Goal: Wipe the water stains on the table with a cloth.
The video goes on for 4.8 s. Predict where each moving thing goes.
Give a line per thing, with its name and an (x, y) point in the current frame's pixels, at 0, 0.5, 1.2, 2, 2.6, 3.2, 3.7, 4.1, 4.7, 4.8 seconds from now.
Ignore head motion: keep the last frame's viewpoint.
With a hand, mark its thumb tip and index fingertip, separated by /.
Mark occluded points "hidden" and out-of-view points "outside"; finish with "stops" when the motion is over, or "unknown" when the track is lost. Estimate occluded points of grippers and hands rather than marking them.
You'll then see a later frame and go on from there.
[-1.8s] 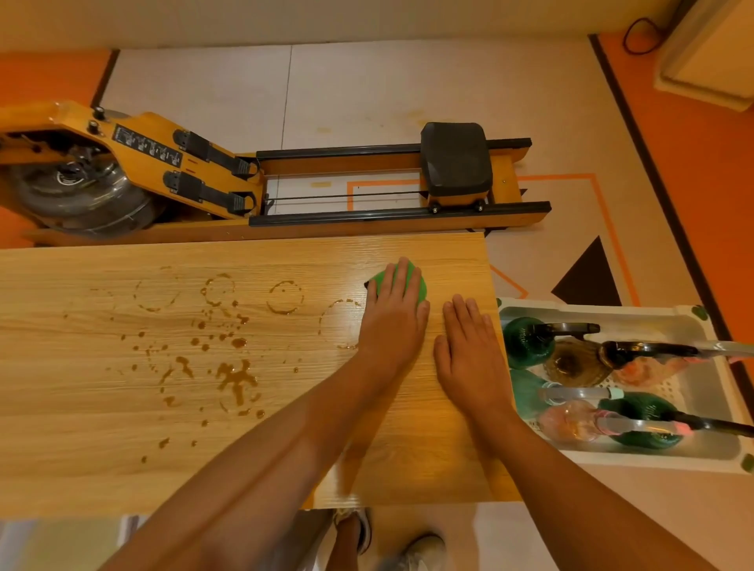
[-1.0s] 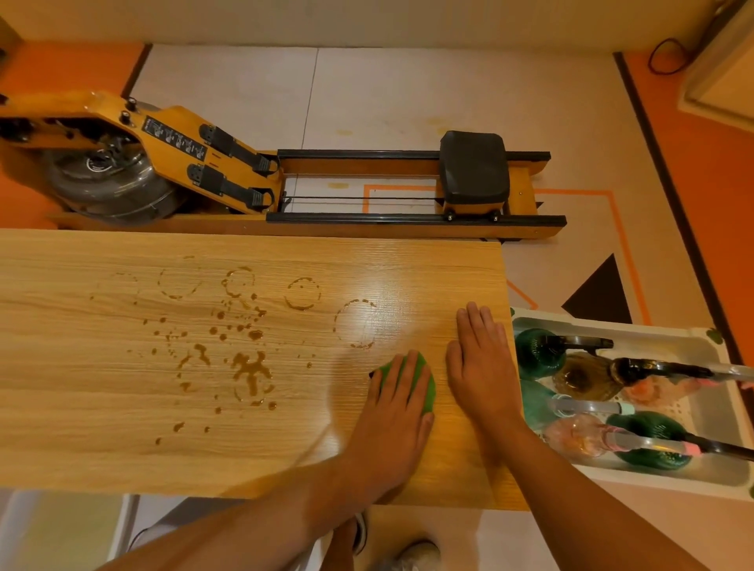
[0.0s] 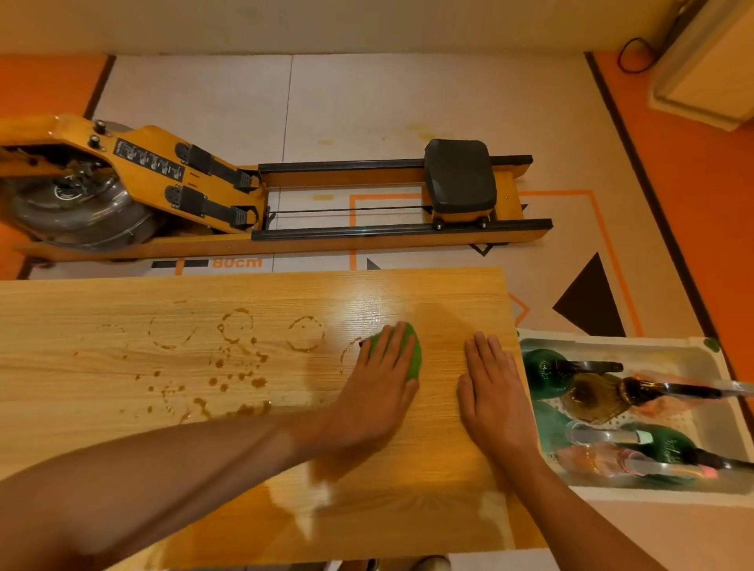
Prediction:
green cloth with black trim: (392, 353) (399, 368) (394, 473) (376, 311) (368, 286) (353, 465) (351, 347) (337, 310) (318, 364) (316, 382)
left hand: (414, 374)/(408, 330) (424, 386)/(411, 340) (420, 521)/(404, 458) (401, 327)/(386, 287) (394, 296)/(378, 262) (383, 503)/(370, 444) (378, 361)/(359, 319) (364, 320)/(346, 286) (345, 381)/(334, 338) (341, 403)/(329, 355)
right hand: (464, 372)/(473, 339) (467, 373)/(473, 340) (467, 373)/(473, 339) (467, 373)/(472, 339) (467, 373)/(472, 339) (467, 374)/(472, 338) (467, 375)/(471, 340) (466, 374)/(472, 340) (460, 380)/(467, 346) (424, 390)/(434, 353)

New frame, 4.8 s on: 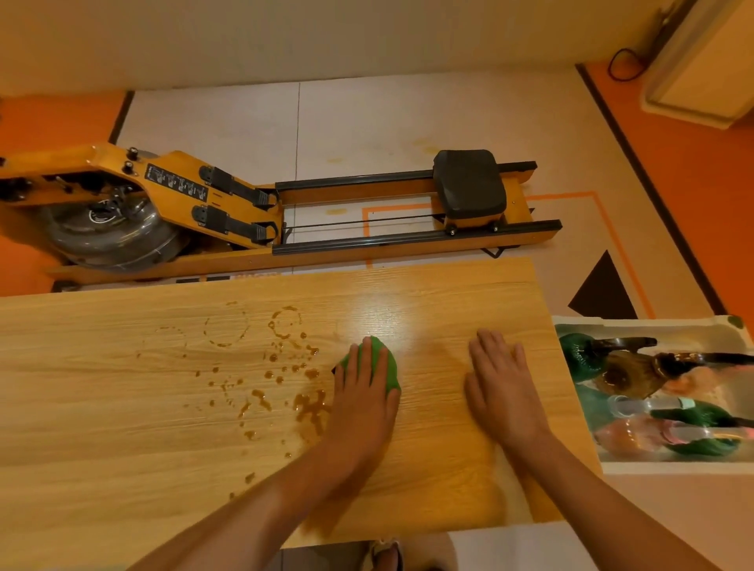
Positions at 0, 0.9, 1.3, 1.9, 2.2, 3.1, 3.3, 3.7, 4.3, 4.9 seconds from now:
green cloth with black trim: (368, 367) (364, 340) (367, 308) (369, 401) (374, 367) (354, 423) (343, 478) (337, 370) (326, 327) (313, 370)
left hand: (394, 385)/(377, 343) (391, 351)/(372, 315) (391, 318)/(376, 286) (394, 421)/(380, 376) (398, 384)/(383, 347) (379, 451)/(370, 401) (368, 514)/(360, 457) (362, 389)/(350, 348) (351, 340)/(336, 305) (339, 386)/(323, 345)
right hand: (470, 370)/(474, 337) (428, 391)/(441, 353) stops

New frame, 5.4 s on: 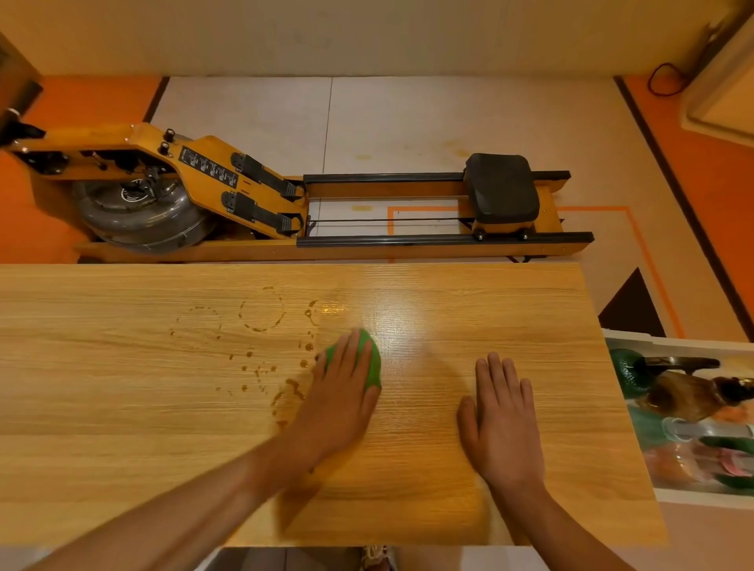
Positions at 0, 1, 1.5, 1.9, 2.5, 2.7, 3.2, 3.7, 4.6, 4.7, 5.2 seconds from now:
green cloth with black trim: (350, 359) (321, 372) (324, 292) (317, 363) (314, 452) (316, 401) (307, 464) (297, 387) (287, 430) (288, 424) (295, 281)
left hand: (374, 381)/(363, 336) (346, 394)/(338, 352) (349, 306)/(337, 273) (342, 380)/(329, 338) (342, 480)/(333, 425) (344, 423)/(333, 376) (333, 495)/(323, 440) (323, 406)/(308, 360) (314, 454)/(303, 402) (313, 448)/(303, 397) (320, 290)/(307, 260)
right hand: (471, 397)/(483, 362) (470, 398)/(484, 362) (472, 399)/(484, 361) (472, 396)/(483, 359) (471, 396)/(483, 360) (471, 396)/(483, 359) (459, 407)/(461, 372) (394, 414)/(414, 370) stops

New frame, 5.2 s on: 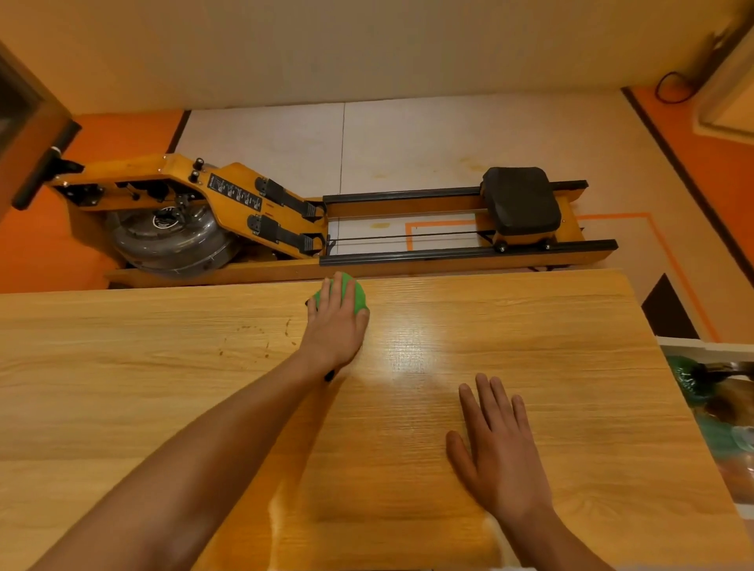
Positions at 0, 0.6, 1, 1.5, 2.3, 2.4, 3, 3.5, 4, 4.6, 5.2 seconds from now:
green cloth with black trim: (338, 298) (324, 297) (329, 337) (324, 438) (326, 450) (327, 446) (299, 406) (296, 402) (297, 408) (300, 304) (292, 318)
left hand: (363, 306)/(349, 277) (349, 306)/(334, 276) (354, 352)/(344, 315) (353, 465)/(342, 412) (354, 475)/(341, 419) (357, 472)/(344, 413) (325, 420)/(311, 378) (321, 418)/(308, 375) (324, 429)/(312, 381) (325, 313)/(311, 284) (317, 327)/(303, 294)
right hand: (454, 431)/(465, 388) (453, 431)/(465, 388) (454, 429)/(466, 387) (454, 433)/(466, 389) (456, 432)/(464, 384) (456, 435)/(465, 387) (455, 434)/(465, 391) (454, 433)/(466, 392) (454, 432)/(466, 392) (455, 432)/(466, 391) (335, 417)/(351, 373)

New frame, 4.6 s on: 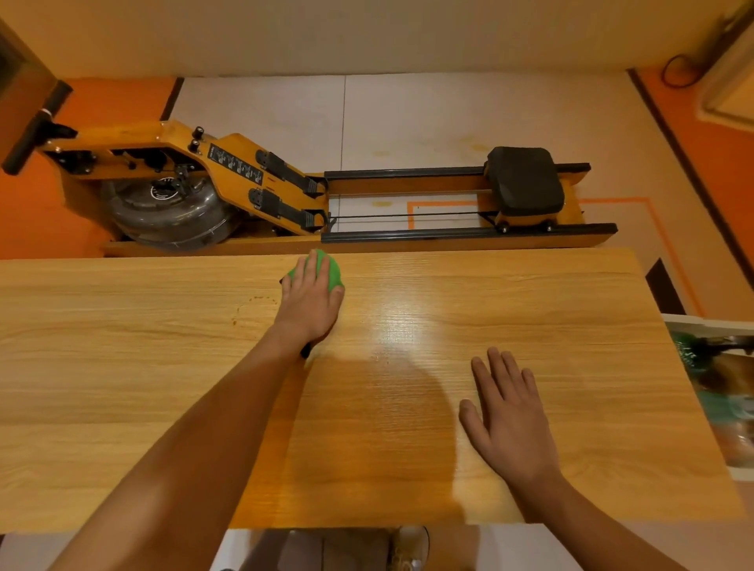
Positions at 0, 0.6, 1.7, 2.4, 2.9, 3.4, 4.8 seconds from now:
green cloth with black trim: (313, 274) (306, 288) (266, 309) (230, 412) (215, 454) (230, 449) hidden
left hand: (339, 283)/(324, 255) (331, 297)/(317, 264) (289, 319)/(274, 289) (256, 431)/(248, 386) (243, 474)/(231, 427) (236, 447)/(235, 411) unknown
right hand: (468, 398)/(477, 360) (351, 383)/(365, 342) (353, 385)/(367, 344) (352, 385)/(366, 343) (353, 388)/(365, 345) (357, 395)/(353, 355) unknown

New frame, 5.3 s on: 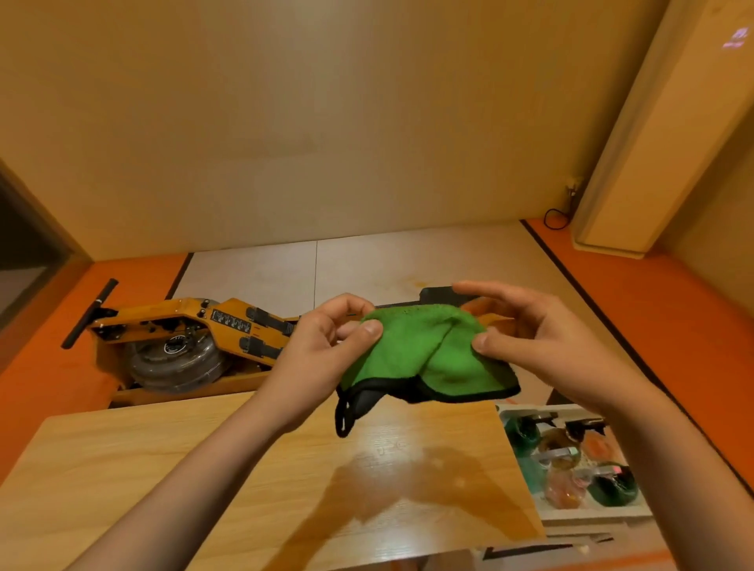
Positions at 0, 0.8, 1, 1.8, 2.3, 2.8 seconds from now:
green cloth with black trim: (424, 354) (448, 405) (460, 411) (459, 429) (458, 463) (450, 495)
left hand: (386, 320)/(383, 323) (409, 393)/(404, 353) (433, 390)/(395, 320) (456, 409)/(459, 406) (448, 451)/(448, 425) (435, 487)/(440, 463)
right hand: (470, 338)/(453, 286) (457, 384)/(450, 313) (471, 408)/(464, 316) (473, 407)/(462, 402) (464, 461)/(466, 421) (459, 496)/(456, 458)

